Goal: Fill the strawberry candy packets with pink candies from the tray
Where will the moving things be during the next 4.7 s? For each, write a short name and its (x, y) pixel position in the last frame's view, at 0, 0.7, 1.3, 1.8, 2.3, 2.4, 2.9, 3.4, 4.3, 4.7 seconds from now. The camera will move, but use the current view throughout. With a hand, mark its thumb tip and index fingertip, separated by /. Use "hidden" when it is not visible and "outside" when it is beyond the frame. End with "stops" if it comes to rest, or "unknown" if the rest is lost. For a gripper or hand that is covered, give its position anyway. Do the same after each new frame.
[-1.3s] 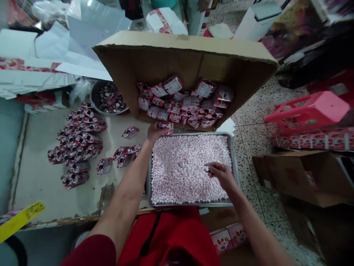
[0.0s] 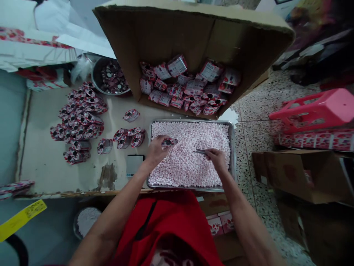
long narrow metal scoop: (202, 152) (181, 149) (202, 155) (194, 150) (188, 145) (186, 147) (212, 154) (203, 155) (221, 161) (197, 154)
strawberry candy packet: (169, 143) (172, 148) (112, 115) (112, 118) stops
strawberry candy packet: hidden hidden hidden (158, 95) (167, 146) (168, 149) (166, 150) (168, 147) (131, 160) (108, 154)
left hand: (169, 146)/(170, 140) (173, 151)/(175, 146) (116, 112)/(113, 109) (165, 103)/(167, 100) (168, 139)/(168, 140) (169, 142)/(169, 143) (160, 141)/(164, 148) (169, 150)/(170, 144) (132, 162)/(127, 158) (118, 147)/(109, 144)
right hand: (205, 151)/(206, 153) (189, 148)/(187, 151) (203, 154)/(204, 156) (205, 150)/(205, 152) (198, 144)/(199, 146) (196, 145)/(196, 148) (220, 156)/(220, 156) (213, 157)/(213, 157) (233, 161)/(234, 162) (194, 151)/(195, 153)

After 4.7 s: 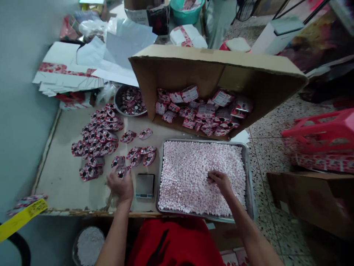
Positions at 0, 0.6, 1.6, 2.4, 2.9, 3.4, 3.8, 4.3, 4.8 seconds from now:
long narrow metal scoop: (211, 177) (212, 170) (229, 179) (212, 176) (208, 175) (210, 175) (211, 175) (216, 171) (201, 170)
strawberry candy packet: hidden (176, 138) (178, 161) (189, 168) (188, 169) (99, 183) (108, 178) stops
strawberry candy packet: hidden hidden hidden hidden hidden hidden hidden (182, 124) (181, 168)
left hand: (132, 166)/(124, 163) (177, 135)/(175, 135) (182, 167)/(177, 156) (189, 174)/(192, 165) (188, 173)/(191, 165) (106, 183)/(98, 184) (137, 155)/(133, 148) (185, 121)/(183, 121) (179, 161)/(181, 164)
right hand: (208, 174)/(208, 176) (222, 172)/(221, 171) (236, 179)/(236, 179) (229, 180)/(227, 178) (224, 177)/(219, 175) unknown

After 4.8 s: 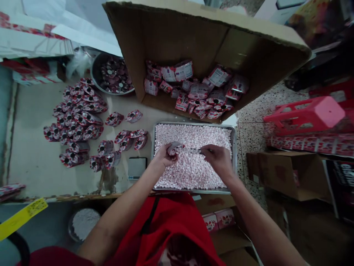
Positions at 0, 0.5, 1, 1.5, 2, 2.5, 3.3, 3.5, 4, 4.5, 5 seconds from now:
long narrow metal scoop: (194, 151) (214, 155) (200, 155) (196, 156) (199, 154) (194, 153) (189, 151) (190, 152) (201, 156) (200, 157) (203, 161)
strawberry candy packet: (174, 150) (169, 144) (178, 149) (170, 147) (126, 106) stops
strawberry candy packet: (151, 87) (151, 87) (151, 87) (151, 87) (151, 87) (149, 85) (174, 146) (178, 150) (171, 148) (177, 155) (168, 159)
left hand: (172, 144)/(174, 146) (173, 153)/(162, 142) (174, 152)/(177, 146) (170, 149)/(168, 144) (126, 108)/(121, 104) (157, 90)/(158, 87) (175, 142)/(172, 142) (178, 157)/(180, 144) (174, 154)/(172, 146) (180, 159)/(181, 152) (168, 162)/(165, 157)
right hand: (201, 150)/(199, 151) (222, 155)/(222, 156) (213, 156)/(212, 155) (215, 160)/(211, 158) (198, 152)/(198, 154) (203, 154)/(202, 155) (198, 152)/(195, 153) (195, 152)/(192, 153) (203, 156)/(203, 157) (214, 157)/(212, 156) (220, 164)/(218, 161)

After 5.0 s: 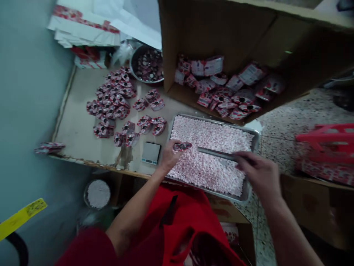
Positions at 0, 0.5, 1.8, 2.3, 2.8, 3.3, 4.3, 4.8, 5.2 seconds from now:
long narrow metal scoop: (218, 154) (211, 153) (210, 140) (216, 151) (204, 146) (219, 156) (211, 150) (219, 137) (217, 146)
strawberry candy packet: (181, 146) (132, 143) stops
strawberry candy packet: hidden hidden (193, 141) (187, 141) (184, 145) (185, 144) (173, 118) (168, 108) (168, 108)
strawberry candy packet: hidden hidden hidden hidden hidden hidden (190, 92) (195, 135) (194, 141)
left hand: (181, 150)/(179, 144) (137, 144)/(125, 142) (191, 143)/(198, 137) (185, 145)/(188, 137) (183, 147)/(188, 140) (182, 149)/(187, 142) (192, 98)/(199, 94) (196, 139)/(202, 133) (194, 145)/(200, 139)
right hand: (237, 159)/(235, 157) (212, 150)/(211, 153) (221, 141)/(215, 142) (219, 150)/(218, 151) (214, 146)/(212, 148) (233, 157)/(232, 157) (223, 151)/(220, 153) (234, 136)/(232, 138) (236, 150)/(233, 149)

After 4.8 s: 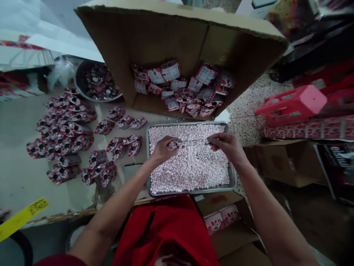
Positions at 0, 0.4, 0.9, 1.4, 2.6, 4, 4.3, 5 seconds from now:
long narrow metal scoop: (196, 143) (196, 152) (200, 155) (194, 158) (199, 158) hidden hidden hidden
strawberry candy packet: (88, 176) (88, 176) (88, 176) (88, 176) (88, 176) (75, 176) (73, 172) hidden
strawberry candy packet: (116, 114) (116, 114) (116, 114) (116, 114) (116, 114) (114, 115) (91, 119) hidden
strawberry candy packet: (108, 175) (108, 175) (108, 175) (108, 175) (108, 175) (108, 170) (109, 165) (75, 150)
strawberry candy packet: (174, 145) (175, 151) (169, 152) (178, 155) (55, 200) (54, 180) stops
strawberry candy packet: (125, 122) (125, 122) (125, 122) (125, 122) (125, 122) (120, 125) (97, 130) hidden
small bunch of strawberry candy packets: (118, 146) (118, 146) (118, 146) (118, 146) (118, 146) (111, 146) (107, 146) (81, 132)
left hand: (175, 150)/(180, 142) (176, 155)/(180, 147) (169, 158)/(172, 150) (178, 159)/(181, 152) (58, 196)/(46, 202) (119, 165)/(84, 175) (111, 159)/(79, 171) (77, 144)/(49, 148)
right hand: (208, 140)/(208, 140) (214, 152)/(211, 151) (207, 155)/(207, 155) (203, 157)/(199, 157) (189, 150)/(189, 150) (131, 139)/(115, 117) (124, 145)/(102, 129) (93, 137)/(81, 116)

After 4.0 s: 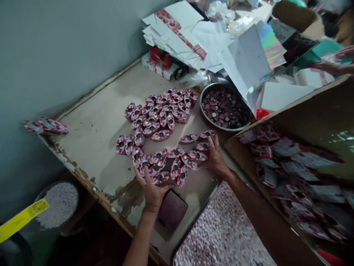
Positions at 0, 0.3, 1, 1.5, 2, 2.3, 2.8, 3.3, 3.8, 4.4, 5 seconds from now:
long narrow metal scoop: hidden hidden hidden outside outside (261, 263) outside outside outside outside outside
strawberry candy packet: (207, 134) (193, 125) hidden hidden hidden hidden hidden hidden hidden hidden hidden
strawberry candy packet: (160, 178) (163, 172) (153, 133) hidden hidden hidden hidden hidden hidden hidden hidden
strawberry candy packet: hidden hidden hidden hidden hidden hidden (334, 205) (286, 254) (260, 238) (265, 239) (270, 256)
strawberry candy packet: (182, 176) (182, 176) (182, 176) (186, 183) (189, 147) stops
strawberry candy packet: (204, 146) (187, 136) hidden hidden hidden hidden hidden hidden hidden hidden hidden
small bunch of strawberry candy packets: (183, 158) (179, 155) (172, 124) (172, 120) (172, 120) hidden hidden hidden hidden hidden hidden
left hand: (174, 184)/(145, 166) (171, 170)/(146, 158) (161, 132)/(143, 117) (184, 180)/(194, 178) (204, 164)/(197, 148) (292, 193)/(293, 186) (310, 198)/(321, 196) (269, 245)/(280, 245) (253, 238)/(265, 235) (254, 237)/(257, 230) (263, 257)/(267, 249)
right hand: (198, 166)/(209, 138) (187, 164)/(190, 137) (173, 134)/(183, 114) (239, 171)/(237, 163) outside (258, 260)/(249, 254) outside outside outside outside outside

